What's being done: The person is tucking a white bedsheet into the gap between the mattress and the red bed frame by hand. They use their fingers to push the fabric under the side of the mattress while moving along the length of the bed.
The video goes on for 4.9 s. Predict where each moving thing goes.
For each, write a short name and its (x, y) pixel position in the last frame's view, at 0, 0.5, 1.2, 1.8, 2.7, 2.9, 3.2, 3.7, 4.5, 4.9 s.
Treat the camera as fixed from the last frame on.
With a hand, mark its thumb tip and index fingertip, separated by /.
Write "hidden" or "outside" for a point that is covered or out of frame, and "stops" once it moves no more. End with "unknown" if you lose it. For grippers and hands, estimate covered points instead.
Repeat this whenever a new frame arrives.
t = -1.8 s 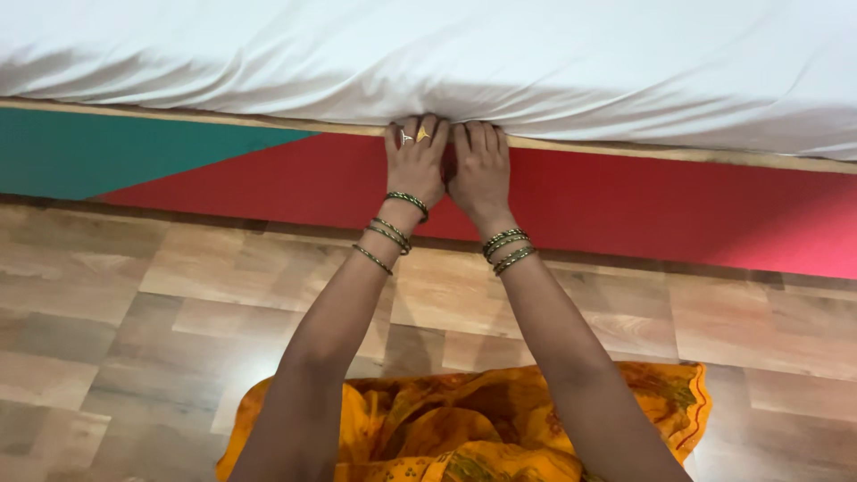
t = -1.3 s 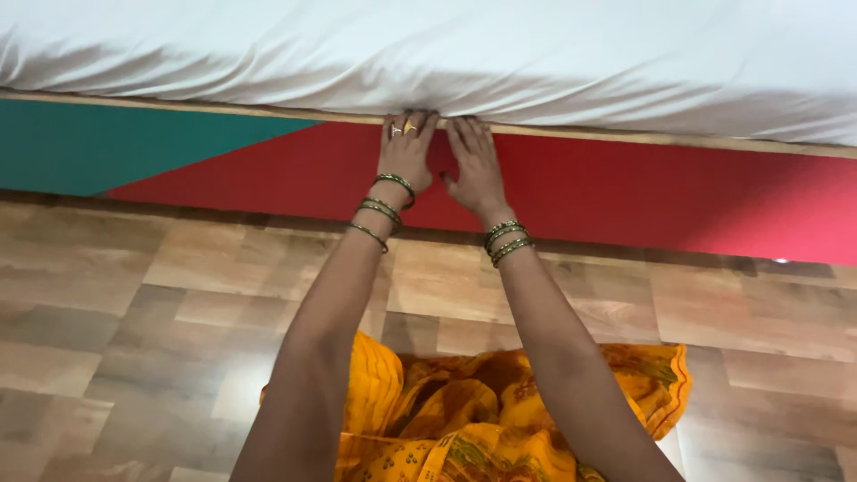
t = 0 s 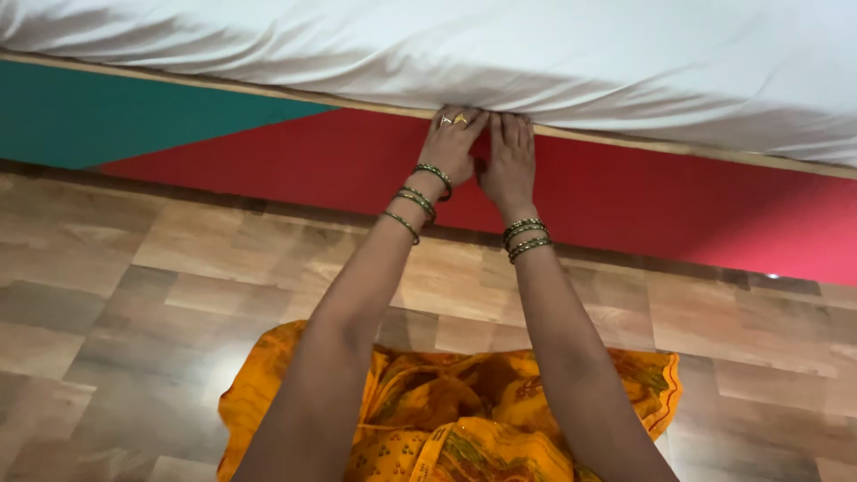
white bedsheet: (469, 56) (481, 48) (473, 73) (469, 73) (475, 83) (476, 86) (471, 92) (480, 97) stops
left hand: (465, 153)/(482, 113) (447, 152)/(459, 122) (452, 146)/(463, 116) (457, 151)/(467, 119) (454, 158)/(462, 116) (451, 152)/(459, 112) (458, 155)/(467, 124) (462, 154)/(472, 116) (459, 135)/(460, 121) (456, 160)/(461, 120)
right hand: (479, 159)/(496, 111) (460, 165)/(471, 124) (457, 165)/(474, 124) (463, 159)/(473, 121) (466, 153)/(480, 114) (469, 156)/(476, 121) (465, 158)/(474, 124) (463, 158)/(479, 116) (467, 152)/(470, 120) (464, 163)/(472, 120)

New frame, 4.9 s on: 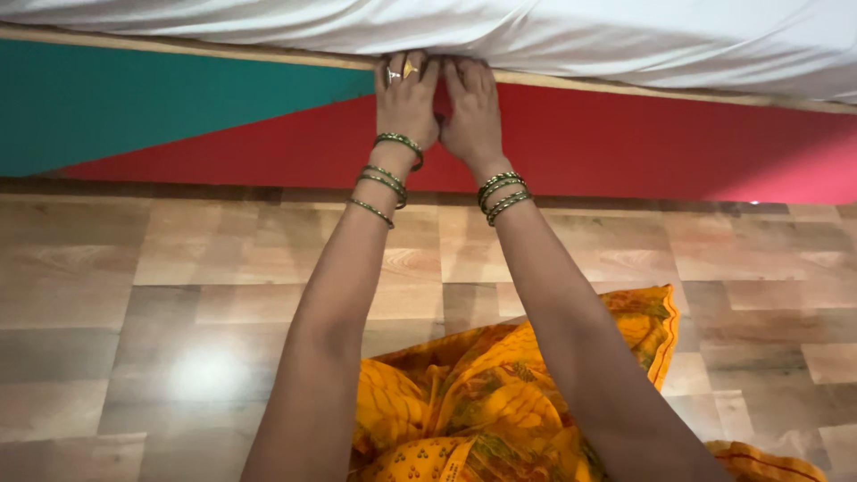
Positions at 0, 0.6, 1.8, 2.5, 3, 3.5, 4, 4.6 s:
white bedsheet: (455, 28) (450, 36) (451, 34) (437, 24) outside outside outside outside
left hand: (434, 114)/(436, 61) (432, 116)/(434, 69) (432, 109)/(439, 61) (425, 85)/(434, 45) (419, 105)/(431, 59) (422, 92)/(431, 54) (425, 99)/(431, 53) (431, 82)/(441, 49)
right hand: (443, 116)/(450, 60) (444, 119)/(451, 69) (447, 105)/(453, 63) (435, 95)/(449, 52) (456, 90)/(456, 56) (441, 97)/(447, 62) (448, 103)/(444, 58) (455, 83)/(464, 52)

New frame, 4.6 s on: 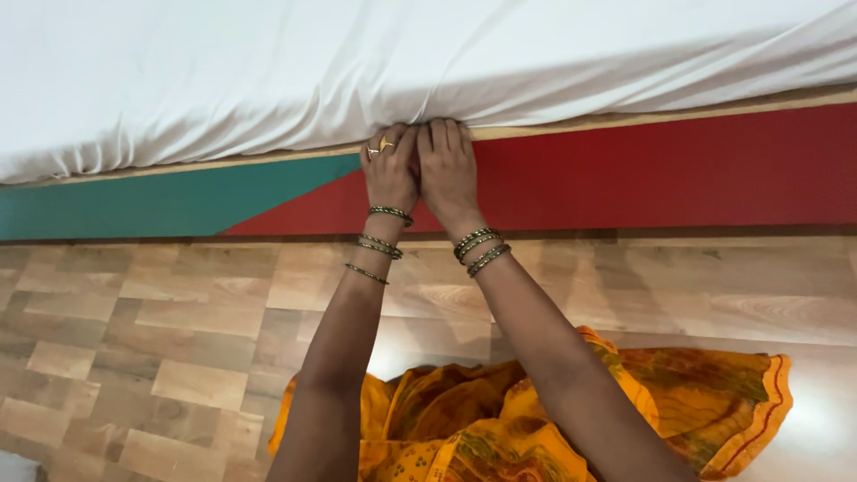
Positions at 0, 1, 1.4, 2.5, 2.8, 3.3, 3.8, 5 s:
white bedsheet: (408, 62) (406, 66) (392, 81) (404, 87) (398, 99) (424, 87) (409, 94) (416, 87)
left hand: (410, 153)/(412, 125) (421, 169)/(419, 131) (422, 154)/(422, 129) (411, 162)/(408, 132) (409, 157)/(408, 136) (415, 174)/(404, 133) (406, 174)/(402, 140) (403, 169)/(397, 138)
right hand: (422, 152)/(426, 125) (431, 171)/(429, 132) (430, 161)/(427, 131) (422, 177)/(417, 135) (422, 171)/(411, 140) (418, 177)/(402, 136) (416, 179)/(406, 142) (423, 177)/(406, 138)

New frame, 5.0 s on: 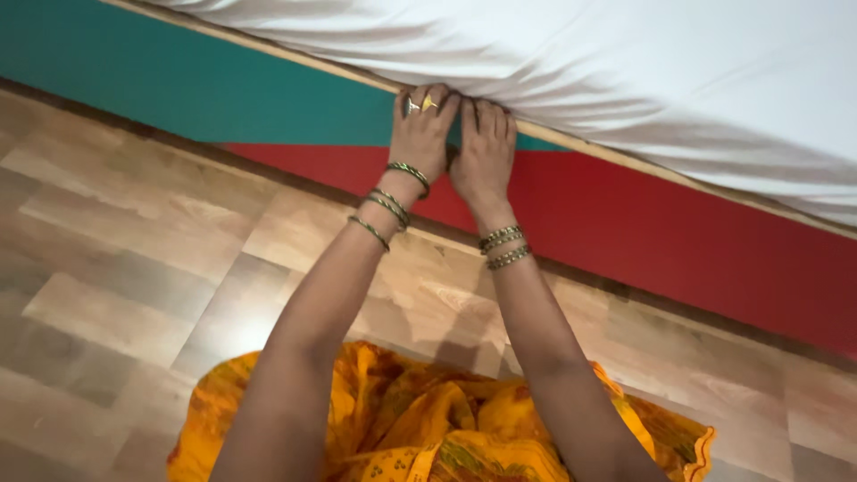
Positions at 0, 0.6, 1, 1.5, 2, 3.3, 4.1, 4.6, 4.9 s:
white bedsheet: (502, 51) (465, 57) (535, 93) (611, 123) (487, 82) (493, 77) (491, 72) (464, 76) (471, 84)
left hand: (446, 130)/(456, 95) (455, 110)/(454, 103) (459, 140)/(469, 95) (454, 133)/(470, 94) (461, 123)/(465, 110) (467, 133)/(476, 108) (463, 144)/(480, 107) (459, 137)/(467, 116) (464, 127)/(468, 105)
right hand: (462, 146)/(468, 99) (451, 128)/(462, 94) (473, 149)/(481, 102) (468, 144)/(482, 101) (467, 140)/(477, 107) (474, 149)/(488, 111) (484, 151)/(495, 112) (476, 145)/(476, 113) (470, 135)/(474, 105)

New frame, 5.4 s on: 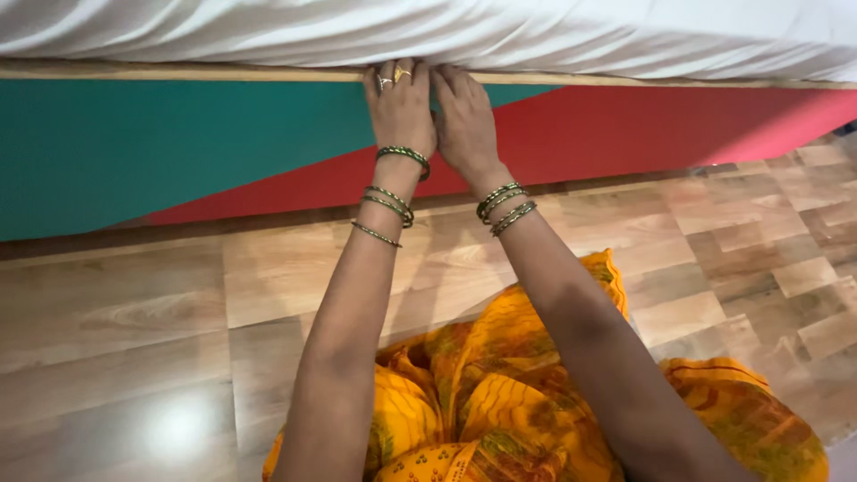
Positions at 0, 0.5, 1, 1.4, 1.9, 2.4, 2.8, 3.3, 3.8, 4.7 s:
white bedsheet: (435, 29) (431, 46) (450, 17) outside outside outside outside outside outside outside
left hand: (419, 98)/(421, 66) (432, 100)/(431, 81) (434, 105)/(441, 64) (435, 122)/(440, 60) (426, 113)/(436, 73) (422, 126)/(421, 87) (502, 84)/(508, 70) (482, 79)/(486, 68) (478, 112)/(485, 80) (447, 108)/(465, 64)
right hand: (438, 110)/(437, 68) (444, 108)/(444, 76) (448, 104)/(459, 64) (446, 119)/(462, 71) (458, 130)/(463, 79) (481, 120)/(485, 85) (536, 82)/(537, 63) (535, 85)/(534, 75) (508, 102)/(506, 89) (489, 104)/(494, 70)

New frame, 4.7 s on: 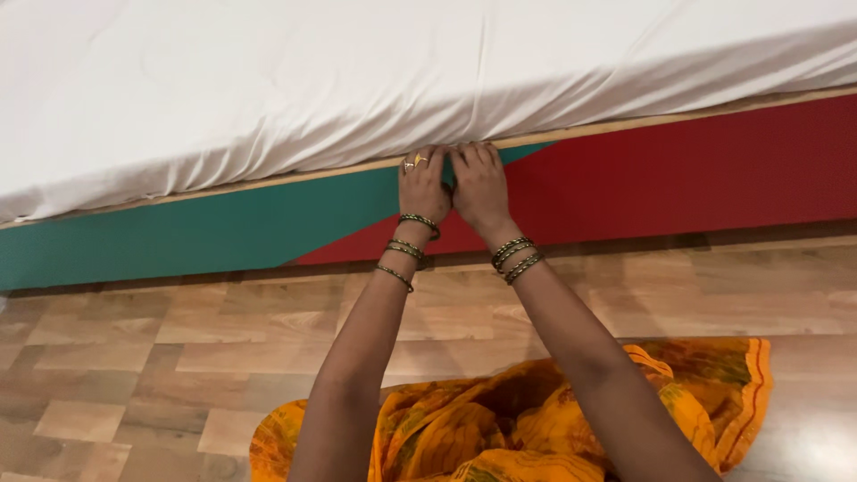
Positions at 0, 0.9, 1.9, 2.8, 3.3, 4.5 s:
white bedsheet: (422, 75) (401, 97) (415, 85) (420, 89) (418, 92) (390, 105)
left hand: (437, 181)/(442, 145) (447, 178)/(448, 142) (423, 163)/(423, 144) (415, 185)/(423, 155) (415, 176)/(416, 152) (425, 179)/(425, 150)
right hand: (458, 174)/(452, 148) (459, 169)/(455, 140) (442, 170)/(440, 144) (440, 193)/(437, 156) (439, 185)/(430, 153) (437, 185)/(433, 150)

